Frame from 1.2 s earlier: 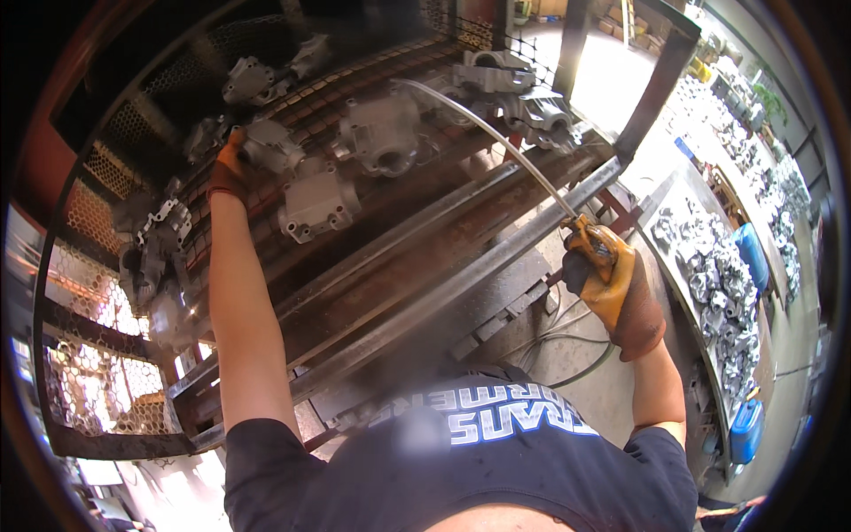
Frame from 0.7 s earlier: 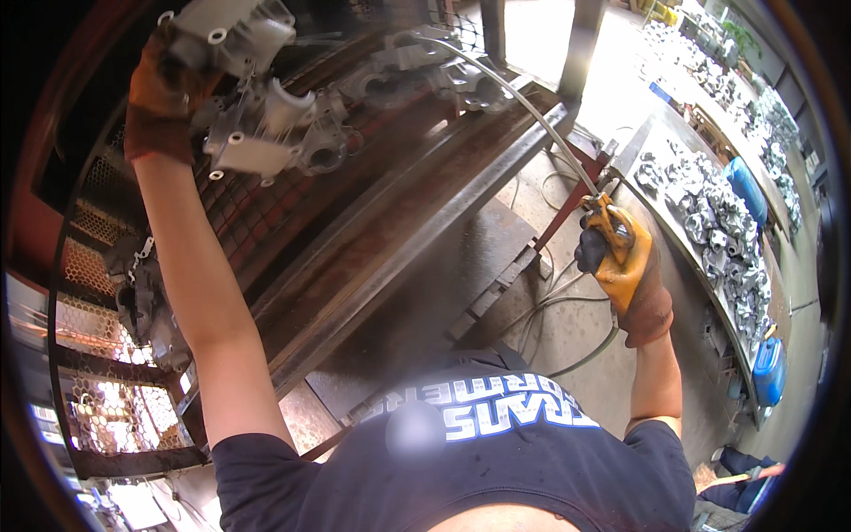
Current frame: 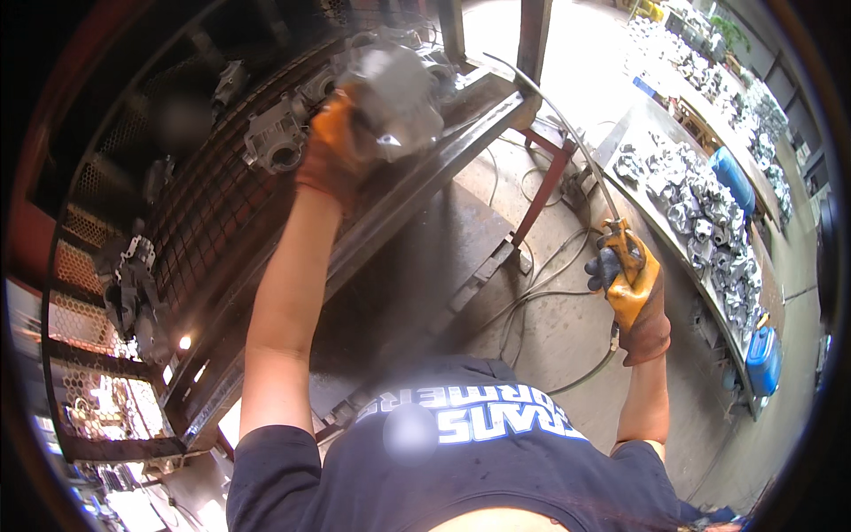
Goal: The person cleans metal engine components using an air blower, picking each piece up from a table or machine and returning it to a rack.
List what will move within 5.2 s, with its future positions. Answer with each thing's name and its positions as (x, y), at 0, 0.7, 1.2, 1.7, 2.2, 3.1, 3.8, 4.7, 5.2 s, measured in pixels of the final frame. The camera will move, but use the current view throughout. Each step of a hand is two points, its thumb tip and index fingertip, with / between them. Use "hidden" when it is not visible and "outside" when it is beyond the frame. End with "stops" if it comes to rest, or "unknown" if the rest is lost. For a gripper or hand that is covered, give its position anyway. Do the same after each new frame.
air blow gun with long nozzle: (618, 239) (646, 245) (627, 235) (534, 224) (475, 216) (355, 269) (382, 262) (275, 219) (243, 218)
long gray metal engine casting: (392, 101) (418, 108) stops
long gray metal engine casting: hidden hidden (124, 283) (124, 283) (124, 283) (121, 280) (110, 183) (196, 221) (196, 221)
left hand: (375, 105)/(371, 87) (488, 131)/(485, 108) (423, 198)/(395, 157) (339, 277)/(299, 242) (346, 294)/(311, 256) (136, 292)/(125, 286) (92, 194)/(83, 178) (209, 341)/(196, 336) (214, 348)/(206, 352)
right hand: (603, 253)/(602, 236) (628, 258)/(626, 236) (615, 253)/(619, 230) (525, 248)/(546, 231) (479, 258)/(486, 228) (391, 296)/(359, 260) (405, 297)/(384, 258) (299, 262)/(293, 220) (263, 243)/(260, 215)

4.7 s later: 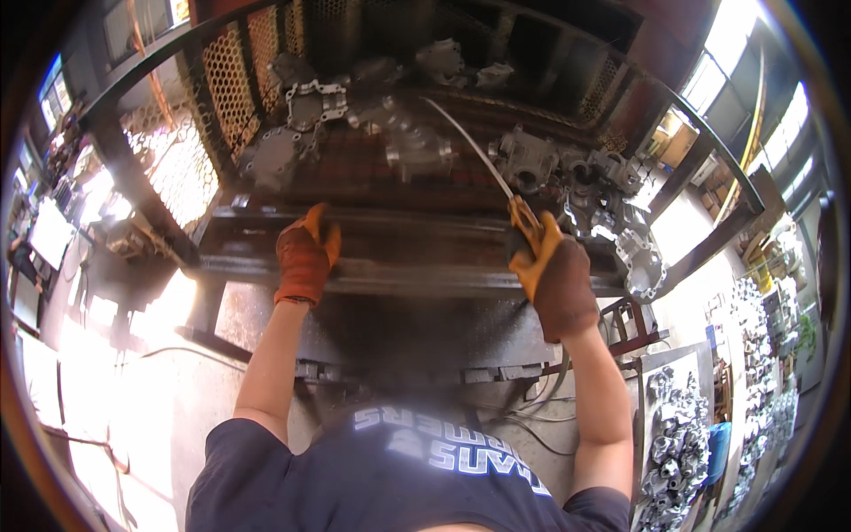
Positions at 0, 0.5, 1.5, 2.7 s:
air blow gun with long nozzle: (521, 217) (486, 187) (541, 200) (466, 136)
left hand: (338, 224)/(331, 208) (329, 232)/(316, 227) (324, 238)/(316, 229) (327, 241)/(323, 224)
right hand: (508, 258)/(529, 230) (484, 218)/(494, 198) (530, 242)/(546, 220) (459, 166)/(475, 148)

